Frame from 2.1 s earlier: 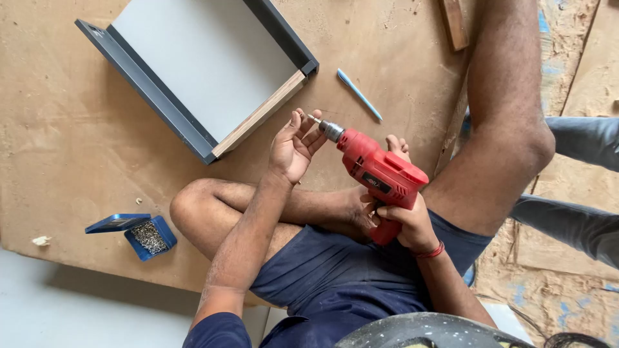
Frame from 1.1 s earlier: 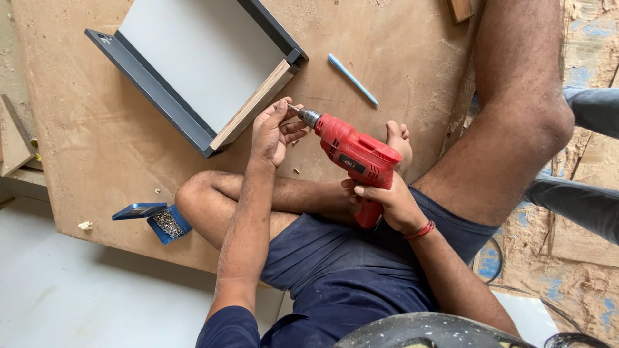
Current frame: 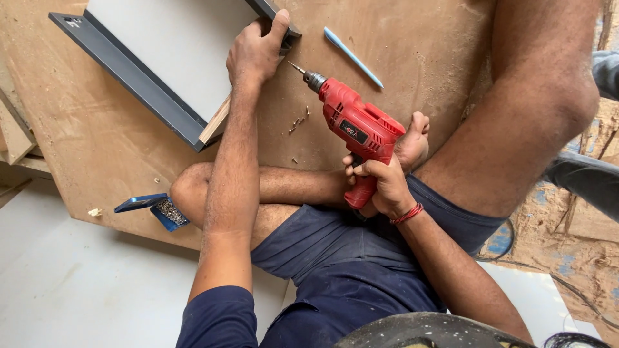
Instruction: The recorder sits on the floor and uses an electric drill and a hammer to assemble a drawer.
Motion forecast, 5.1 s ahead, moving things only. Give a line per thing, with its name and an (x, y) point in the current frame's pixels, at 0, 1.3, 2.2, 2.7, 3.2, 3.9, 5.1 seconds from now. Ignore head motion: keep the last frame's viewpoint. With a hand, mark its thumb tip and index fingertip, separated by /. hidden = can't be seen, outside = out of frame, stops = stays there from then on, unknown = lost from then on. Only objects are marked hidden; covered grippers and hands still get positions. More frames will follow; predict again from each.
left hand: (282, 17)/(271, 37) (282, 20)/(274, 42) (284, 16)/(273, 51) stops
right hand: (360, 168)/(352, 144) (358, 163)/(348, 138) (359, 165)/(348, 146) (360, 165)/(349, 147) (355, 166)/(342, 145) (351, 168)/(341, 148) (346, 164)/(335, 142)

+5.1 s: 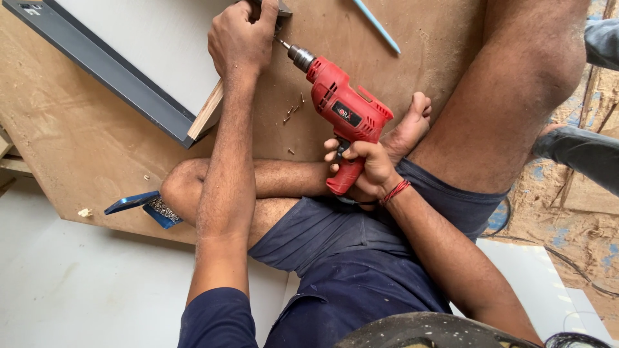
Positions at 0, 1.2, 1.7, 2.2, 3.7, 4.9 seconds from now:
red electric drill: (347, 108) (349, 108) (366, 104) (379, 103) (335, 170) (355, 152)
grey and white drawer: (150, 43) (153, 50) (156, 45) (152, 36) (207, 55) (204, 67)
left hand: outside/(259, 36) outside/(253, 33) (271, 56)/(255, 39) (274, 25)/(261, 18) (250, 134)/(252, 123) (218, 120)/(210, 114)
right hand: (346, 155)/(334, 132) (350, 153)/(337, 129) (362, 153)/(353, 128) (371, 155)/(363, 127) (359, 210)/(336, 190) (373, 199)/(349, 169)

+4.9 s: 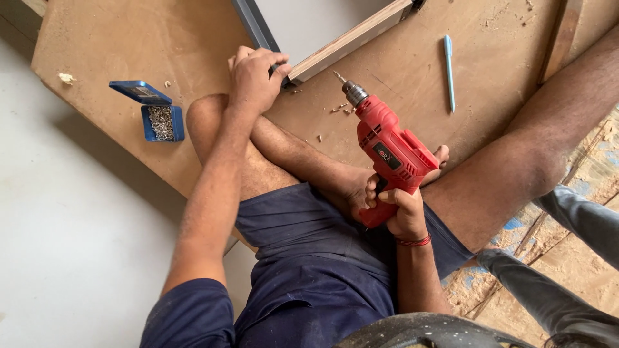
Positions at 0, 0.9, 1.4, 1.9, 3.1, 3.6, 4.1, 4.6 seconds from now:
red electric drill: (393, 152) (397, 143) (407, 146) (407, 147) (386, 155) (392, 150) (380, 138) (375, 134)
grey and white drawer: (314, 21) (303, 12) (293, 0) outside outside outside (293, 3) (287, 2)
small metal screw: (295, 91) (295, 91) (295, 91) (295, 91) (333, 87) (352, 73) (345, 67) (338, 65)
left hand: (291, 68)/(286, 60) (308, 59)/(312, 56) (313, 57)/(315, 53) (291, 69)/(291, 61) (325, 79)/(327, 74) (317, 78)/(322, 77) (314, 55)/(310, 55) (311, 54)/(311, 61)
right hand: (385, 196)/(377, 165) (385, 184)/(380, 157) (392, 187)/(389, 160) (392, 186)/(389, 161) (382, 199)/(374, 171) (383, 189)/(377, 164) (371, 177)/(366, 152) (367, 173)/(361, 151)

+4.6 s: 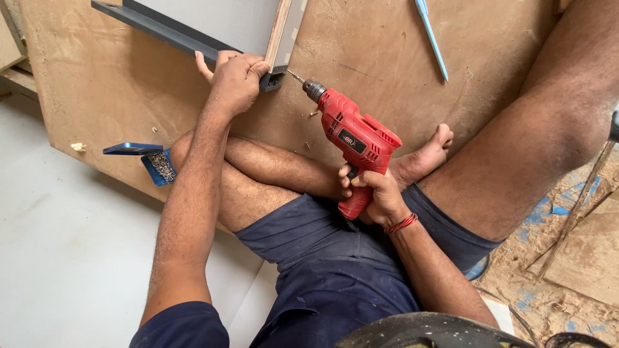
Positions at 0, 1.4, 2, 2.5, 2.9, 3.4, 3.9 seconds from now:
red electric drill: (356, 133) (358, 127) (358, 126) (355, 124) stops
grey and white drawer: (215, 21) (228, 32) (228, 34) (228, 33) (231, 34) (232, 35) (228, 31)
left hand: (265, 64)/(270, 68) (266, 60)/(269, 70) (265, 61)/(269, 73) (264, 62)/(268, 78) (264, 62)/(265, 83) (266, 59)/(259, 87) (265, 59)/(259, 88)
right hand: (357, 179)/(347, 154) (359, 174)/(348, 158) (361, 171)/(349, 163) (358, 169)/(345, 150) (356, 169)/(344, 146) (355, 168)/(344, 146) (357, 164)/(345, 148)

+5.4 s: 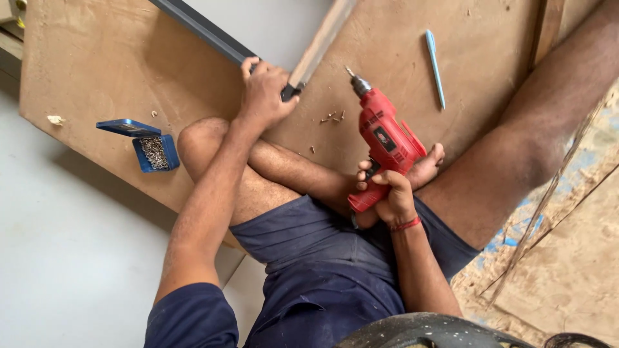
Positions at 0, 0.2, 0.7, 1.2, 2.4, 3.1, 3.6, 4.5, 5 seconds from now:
red electric drill: (389, 138) (393, 132) (379, 121) (367, 120) (367, 120) (378, 143) (372, 130) (382, 130) (370, 144)
grey and white drawer: (263, 25) (282, 26) outside stops
left hand: (298, 95)/(291, 91) (301, 116)/(300, 89) (282, 8)/outside (286, 21)/(284, 10) (274, 70)/(285, 47) (271, 76)/(296, 59) (289, 71)/(304, 54) (339, 117)/(332, 118) (302, 70)/(307, 65)
right hand: (378, 178)/(371, 154) (383, 171)/(378, 147) (369, 151)/(370, 136) (354, 143)/(359, 127) (354, 145)/(357, 134) (365, 165)/(364, 151) (363, 149)/(362, 135) (376, 163)/(368, 142) (369, 179)/(362, 155)

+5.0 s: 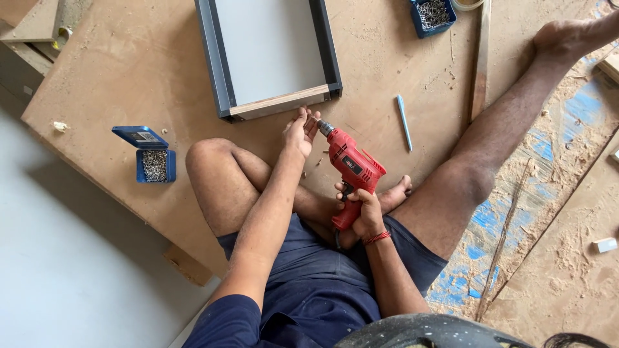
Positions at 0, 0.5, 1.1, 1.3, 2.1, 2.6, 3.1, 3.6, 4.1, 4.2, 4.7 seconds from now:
red electric drill: (354, 165) (354, 164) (356, 165) (358, 162) (360, 160) (361, 160) stops
grey and white drawer: (270, 50) (270, 50) (270, 50) (270, 50) (270, 50) (269, 72) (265, 63) (260, 62) stops
small metal screw: (312, 117) (313, 116) (324, 109) (330, 104) (330, 96) (333, 96) (349, 92) stops
left hand: (302, 108)/(305, 106) (306, 109)/(308, 107) (320, 102)/(326, 103) (329, 103)/(334, 102) (318, 99)/(320, 100) (330, 93)/(323, 87) (341, 91)/(338, 82) (355, 78)/(332, 92) (348, 78)/(330, 93) stops

